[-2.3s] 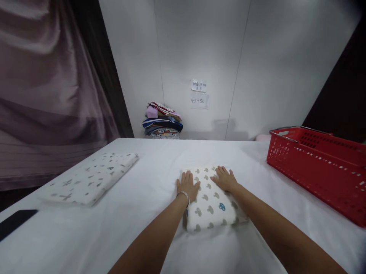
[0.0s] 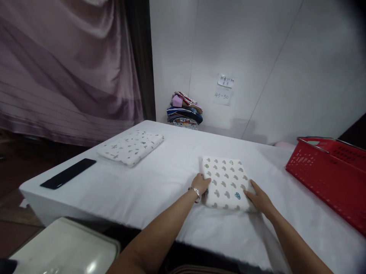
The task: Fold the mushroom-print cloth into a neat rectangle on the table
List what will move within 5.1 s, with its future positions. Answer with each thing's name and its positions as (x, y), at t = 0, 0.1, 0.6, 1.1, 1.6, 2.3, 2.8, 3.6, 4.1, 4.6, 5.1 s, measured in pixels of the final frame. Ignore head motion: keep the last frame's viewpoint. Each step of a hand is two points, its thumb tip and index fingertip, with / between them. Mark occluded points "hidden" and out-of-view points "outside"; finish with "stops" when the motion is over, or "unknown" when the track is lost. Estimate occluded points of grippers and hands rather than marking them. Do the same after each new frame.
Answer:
white mushroom-print cloth: (225, 182) (227, 183) (239, 183) (238, 183) stops
left hand: (210, 179)/(204, 174) (214, 183)/(207, 178) (211, 180)/(208, 175) (206, 172)/(209, 171) (209, 168)/(208, 170) (208, 170)/(208, 169) (208, 169)/(209, 170) (209, 170)/(207, 171) (210, 171)/(209, 171) (209, 171)/(209, 170) (209, 170)/(208, 166)
right hand: (246, 189)/(250, 180) (249, 187)/(251, 175) (239, 187)/(237, 177) (234, 189)/(233, 180) (233, 163)/(233, 159) (229, 158)/(225, 157) (229, 160)/(225, 159) (228, 159)/(222, 157) (228, 159)/(224, 159) (227, 157)/(224, 158) (225, 158)/(220, 158)

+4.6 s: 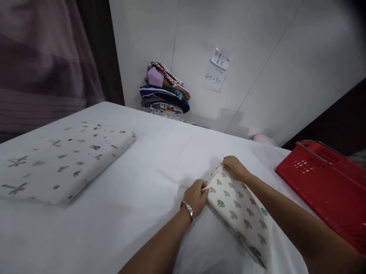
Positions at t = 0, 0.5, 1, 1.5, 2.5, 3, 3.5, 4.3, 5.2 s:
left hand: (206, 190)/(206, 188) (206, 188)/(204, 181) (207, 188)/(205, 187) (206, 187)/(204, 189) stops
right hand: (226, 166)/(222, 166) (222, 165)/(215, 165) (225, 167)/(218, 167) (223, 167)/(218, 168) (213, 174)/(213, 164) (228, 167)/(224, 161) (226, 164)/(221, 163) (224, 161)/(220, 159) (218, 167)/(221, 160)

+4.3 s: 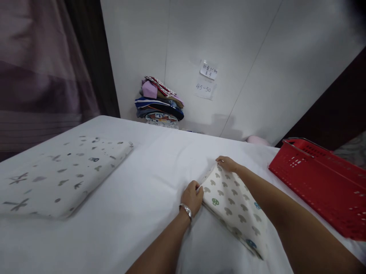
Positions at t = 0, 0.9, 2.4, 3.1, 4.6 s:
white mushroom-print cloth: (233, 202) (234, 201) (235, 199) (234, 197) (241, 196)
left hand: (200, 188)/(200, 191) (200, 187)/(200, 191) (200, 185)/(201, 186) (215, 215)/(213, 219) (216, 187)/(210, 190)
right hand: (220, 163)/(216, 162) (214, 169)/(216, 163) (256, 211)/(265, 201) unknown

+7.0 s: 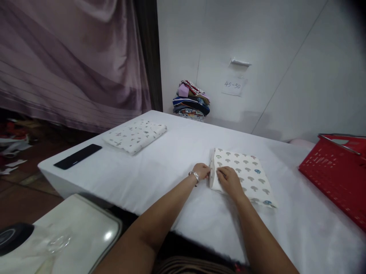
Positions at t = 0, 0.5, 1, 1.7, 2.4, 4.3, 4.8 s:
white mushroom-print cloth: (240, 174) (241, 175) (238, 175) (236, 174) (236, 175) (208, 167) (197, 165)
left hand: (210, 170)/(210, 171) (211, 173)/(213, 174) (210, 173)/(212, 170) (212, 173)/(214, 173) (217, 173)/(205, 155) (195, 157)/(190, 152) (207, 168)/(204, 167)
right hand: (218, 171)/(215, 171) (213, 188)/(214, 170) (221, 188)/(213, 170) (220, 190)/(214, 173) (240, 175)/(244, 153) (232, 183)/(238, 179) (230, 177)/(230, 176)

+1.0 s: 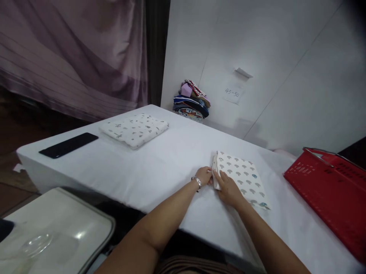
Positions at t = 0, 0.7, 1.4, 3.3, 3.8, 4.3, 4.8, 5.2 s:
white mushroom-print cloth: (239, 177) (238, 176) (239, 176) (212, 168) (202, 165) stops
left hand: (212, 173)/(214, 171) (215, 173)/(216, 174) (219, 174)/(208, 156) (200, 157)/(194, 151) (211, 168)/(208, 167) (221, 179)/(216, 177) (219, 176)/(218, 179) (219, 179)/(218, 181)
right hand: (223, 189)/(216, 171) (222, 190)/(217, 173) (246, 177)/(249, 157) (235, 184)/(237, 181) (232, 179)/(232, 177) (227, 175)/(226, 177) (224, 177)/(224, 182) (224, 179)/(227, 184)

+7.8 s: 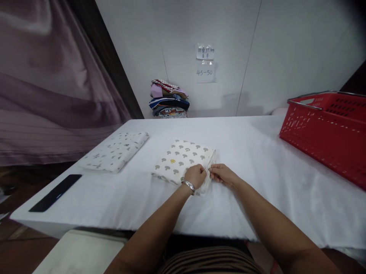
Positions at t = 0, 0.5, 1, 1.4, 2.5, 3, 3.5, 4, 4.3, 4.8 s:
left hand: (204, 172)/(204, 174) (204, 172)/(205, 174) (203, 170)/(204, 173) (204, 170)/(204, 171) (205, 166)/(205, 168) (206, 171)/(208, 169) (202, 171)/(204, 168) (211, 179)/(207, 171) (208, 174)/(205, 170) (210, 177)/(208, 174)
right hand: (208, 169)/(211, 174) (209, 170)/(213, 174) (209, 170)/(213, 174) (209, 171)/(213, 174) (209, 171)/(211, 174) (208, 167)/(212, 175) (208, 170)/(212, 175) (208, 169)/(214, 174) (207, 169)/(213, 175) (208, 157)/(215, 164)

